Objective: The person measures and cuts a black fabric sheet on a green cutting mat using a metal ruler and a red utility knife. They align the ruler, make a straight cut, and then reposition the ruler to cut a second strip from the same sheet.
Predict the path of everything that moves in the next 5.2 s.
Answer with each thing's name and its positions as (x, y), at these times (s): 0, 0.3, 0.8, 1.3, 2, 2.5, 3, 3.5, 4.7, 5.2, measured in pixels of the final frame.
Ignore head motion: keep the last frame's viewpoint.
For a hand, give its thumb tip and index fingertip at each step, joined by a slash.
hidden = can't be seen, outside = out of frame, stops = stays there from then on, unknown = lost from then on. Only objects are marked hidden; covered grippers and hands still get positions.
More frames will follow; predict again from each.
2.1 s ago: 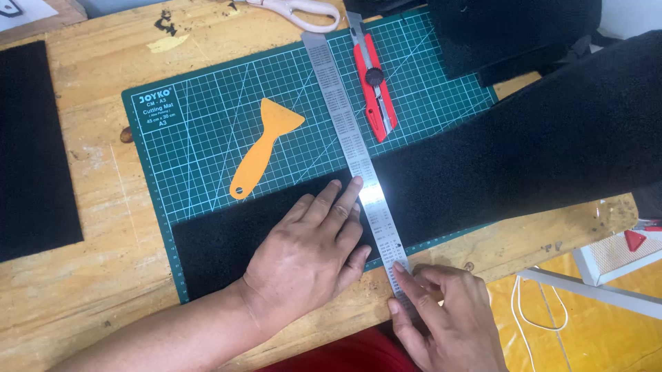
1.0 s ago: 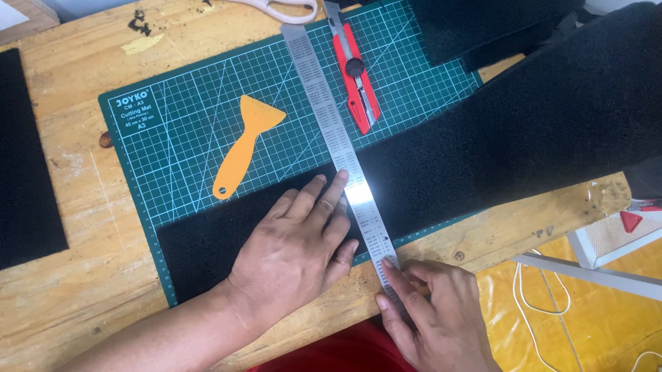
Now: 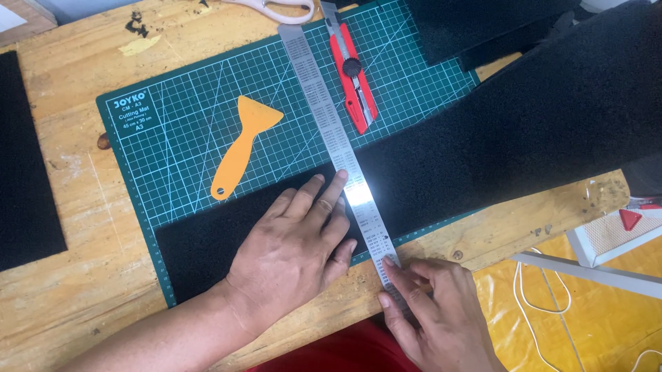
metal ruler: (353, 181) (353, 181) (353, 181) (353, 180) (357, 185) (360, 185) (360, 184) (360, 184) (363, 188) (365, 188)
red utility knife: (353, 71) (353, 71) (353, 71) (353, 71) (353, 71) (353, 71) (353, 71) (353, 71) (352, 58) (437, 139)
left hand: (355, 243)/(337, 219) (354, 243)/(338, 219) (354, 243)/(340, 219) (355, 243)/(340, 215) (355, 247)/(347, 198) (386, 250)/(351, 182) (386, 249)/(353, 185) (387, 251)/(354, 179) stops
right hand: (384, 300)/(387, 262) (385, 298)/(388, 261) (385, 298)/(387, 262) (384, 299)/(388, 260) (384, 300)/(385, 261) (384, 300)/(385, 263) (392, 295)/(386, 262) (395, 292)/(385, 261) (349, 86)/(369, 57) (436, 185)/(451, 116)

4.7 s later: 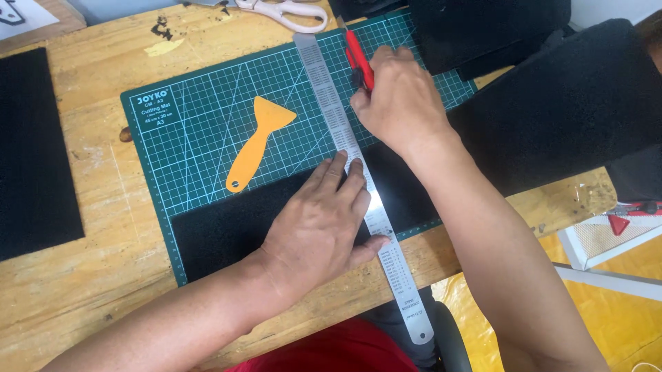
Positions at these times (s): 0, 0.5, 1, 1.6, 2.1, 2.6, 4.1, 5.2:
red utility knife: (360, 67) (440, 137) (441, 232) (390, 196) (384, 192) (383, 191) (383, 192) (408, 255)
right hand: (356, 92)/(376, 66) (440, 177)/(452, 117) (435, 276)/(458, 218) (395, 242)/(400, 189) (389, 237)/(391, 185) (389, 235)/(391, 184) (383, 234)/(386, 184) (410, 313)/(415, 261)

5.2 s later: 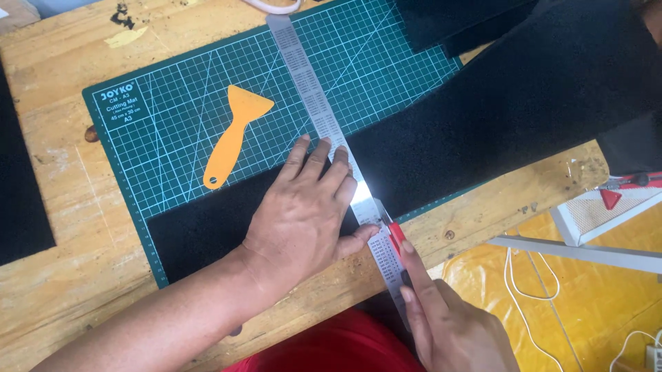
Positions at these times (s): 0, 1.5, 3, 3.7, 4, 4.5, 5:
red utility knife: (399, 243) (377, 181) (373, 182) (407, 245) (439, 208) (421, 141) (396, 91)
long black fabric sheet: (457, 136) (457, 136) (457, 136) (457, 136) (457, 136) (518, 103) (513, 95)
right hand: (405, 302)/(406, 249) (380, 226)/(383, 177) (378, 227)/(376, 174) (414, 300)/(413, 247) (444, 254)/(460, 206) (418, 179)/(434, 123) (392, 117)/(401, 72)

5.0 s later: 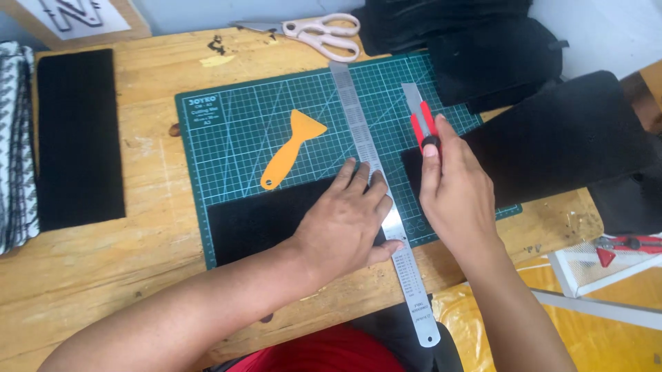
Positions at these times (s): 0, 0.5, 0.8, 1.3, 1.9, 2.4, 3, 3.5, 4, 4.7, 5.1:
metal ruler: (391, 203) (387, 204) (382, 209) (385, 199) (389, 182) stops
red utility knife: (427, 134) (407, 114) (408, 122) stops
orange plastic scraper: (294, 146) (294, 146) (294, 146) (294, 146) (294, 146) (295, 154) (278, 138) (201, 29) (305, 86) (315, 143) (317, 144)
black fabric rectangle: (284, 219) (284, 219) (284, 219) (290, 230) (286, 236) (273, 240) (272, 237) (270, 234) (277, 220) (258, 208) (252, 206)
left hand: (400, 247)/(382, 192) (398, 247)/(380, 196) (401, 246)/(387, 174) (348, 251)/(341, 209) (323, 272)/(319, 240) (334, 295)/(326, 226) (308, 270)/(328, 246) (306, 263)/(325, 245) (299, 261)/(321, 239) (179, 233)/(217, 195) (179, 209)/(226, 180)
right hand: (430, 151)/(439, 118) (395, 152)/(395, 124) (373, 176)/(360, 157) (370, 191)/(353, 167) (320, 172)/(296, 141) (287, 164)/(285, 149) (259, 142)/(263, 140) (168, 37)/(172, 28) (282, 94)/(287, 83) (299, 222)/(281, 199) (245, 284)/(229, 248)

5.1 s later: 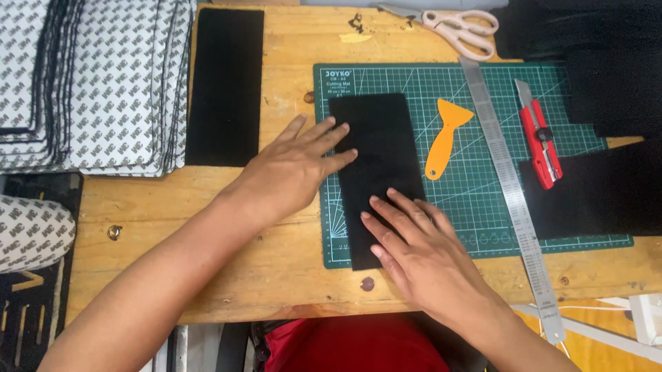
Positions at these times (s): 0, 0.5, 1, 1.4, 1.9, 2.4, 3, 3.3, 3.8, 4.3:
black fabric rectangle: (380, 181) (373, 174) (370, 171) (367, 169) stops
left hand: (310, 170)/(357, 152) (305, 158)/(344, 137) (306, 151)/(334, 132) (302, 154)/(334, 130) (310, 150)/(334, 128) (305, 149)/(334, 127) (308, 151)/(334, 127) (309, 152)/(333, 126) (306, 149)/(332, 127) (314, 149)/(329, 125)
right hand: (374, 251)/(363, 215) (365, 261)/(340, 229) (359, 255)/(336, 228) (357, 251)/(336, 229) (354, 250)/(333, 228) (346, 250)/(332, 227) stops

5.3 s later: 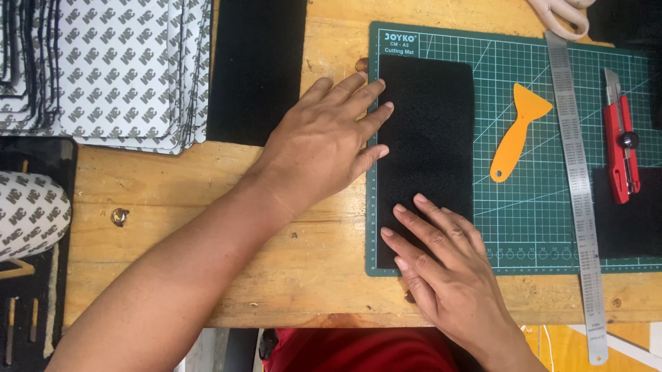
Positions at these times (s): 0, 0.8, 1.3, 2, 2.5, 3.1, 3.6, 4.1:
left hand: (385, 150)/(389, 106) (385, 150)/(389, 105) (384, 150)/(386, 102) (384, 149)/(385, 102) (385, 149)/(386, 100) (385, 148)/(385, 100) (386, 145)/(385, 99) (397, 158)/(386, 99)

